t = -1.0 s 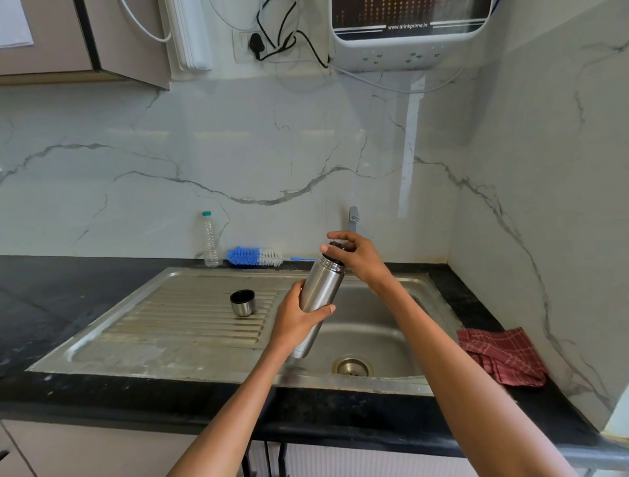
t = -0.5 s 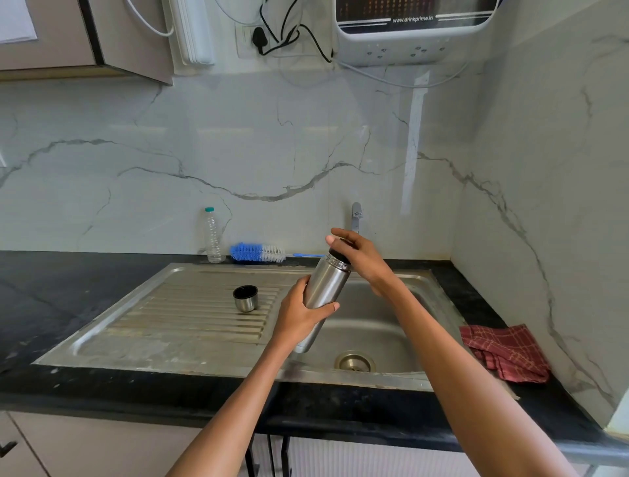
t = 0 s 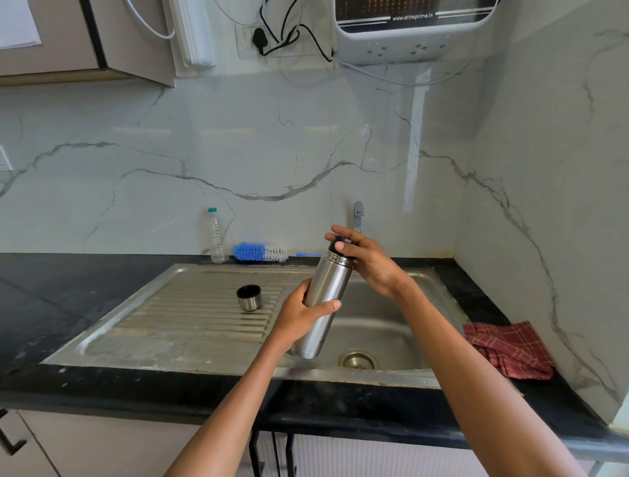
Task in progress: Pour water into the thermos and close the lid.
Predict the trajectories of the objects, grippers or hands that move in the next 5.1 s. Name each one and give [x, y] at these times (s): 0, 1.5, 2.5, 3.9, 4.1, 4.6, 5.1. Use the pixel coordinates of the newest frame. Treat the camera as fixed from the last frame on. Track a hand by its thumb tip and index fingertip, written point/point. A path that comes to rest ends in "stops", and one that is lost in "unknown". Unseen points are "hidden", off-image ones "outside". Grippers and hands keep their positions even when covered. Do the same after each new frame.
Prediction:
stainless steel thermos: [323, 303] [318, 316] [223, 302] [213, 303] [212, 303] [225, 288] [234, 286]
black thermos stopper: [343, 247] [342, 257] [222, 244] [204, 252] [205, 252] hidden hidden
steel thermos cup lid: [250, 297] [250, 297] [250, 297] [239, 248] [232, 231] [236, 249] [252, 249]
left hand: [340, 302]/[326, 280] [334, 315]/[326, 292] [238, 291]/[217, 281] [229, 304]/[202, 288] [230, 304]/[203, 288] [242, 302]/[214, 277] [247, 301]/[219, 274]
right hand: [334, 247]/[332, 231] [325, 253]/[323, 253] [272, 282]/[274, 290] [232, 249]/[246, 238] [226, 243]/[232, 219] [249, 265]/[224, 238] [240, 240]/[247, 232]

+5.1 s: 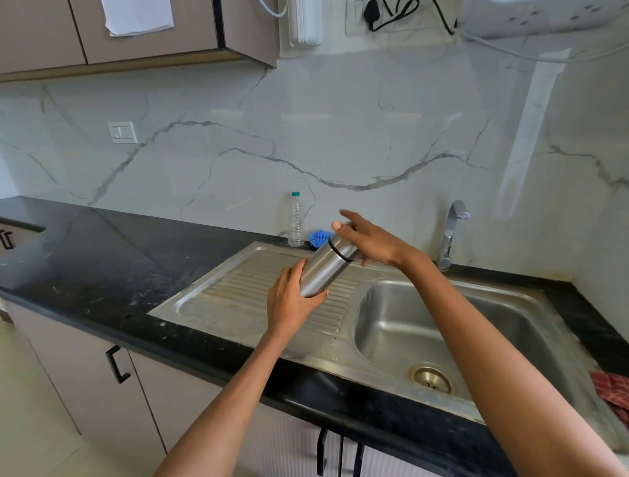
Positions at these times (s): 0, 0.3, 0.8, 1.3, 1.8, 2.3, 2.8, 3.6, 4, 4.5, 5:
stainless steel thermos: [316, 275] [325, 280] [336, 281] [331, 281] [324, 287] [320, 285] [314, 269] [274, 211] [267, 209] [262, 212] [258, 214]
steel thermos cup lid: [346, 242] [363, 255] [369, 249] [355, 244] [354, 244] [345, 231] [329, 221] [278, 179] [268, 183] [263, 186] [260, 189]
left hand: [328, 293]/[303, 261] [332, 302]/[313, 264] [345, 301]/[324, 263] [345, 304]/[323, 267] [341, 305]/[325, 270] [338, 290]/[323, 262] [327, 272]/[306, 255] [244, 215]/[241, 217] [236, 213]/[233, 212] [233, 216]/[231, 214] [230, 219]/[228, 218]
right hand: [335, 231]/[339, 222] [347, 235]/[368, 251] [357, 233]/[378, 243] [339, 232]/[355, 235] [339, 232]/[341, 234] [345, 226]/[348, 222] [313, 234]/[321, 229] [264, 189]/[285, 190] [256, 194]/[278, 192] [252, 197]/[274, 195] [249, 202]/[271, 198]

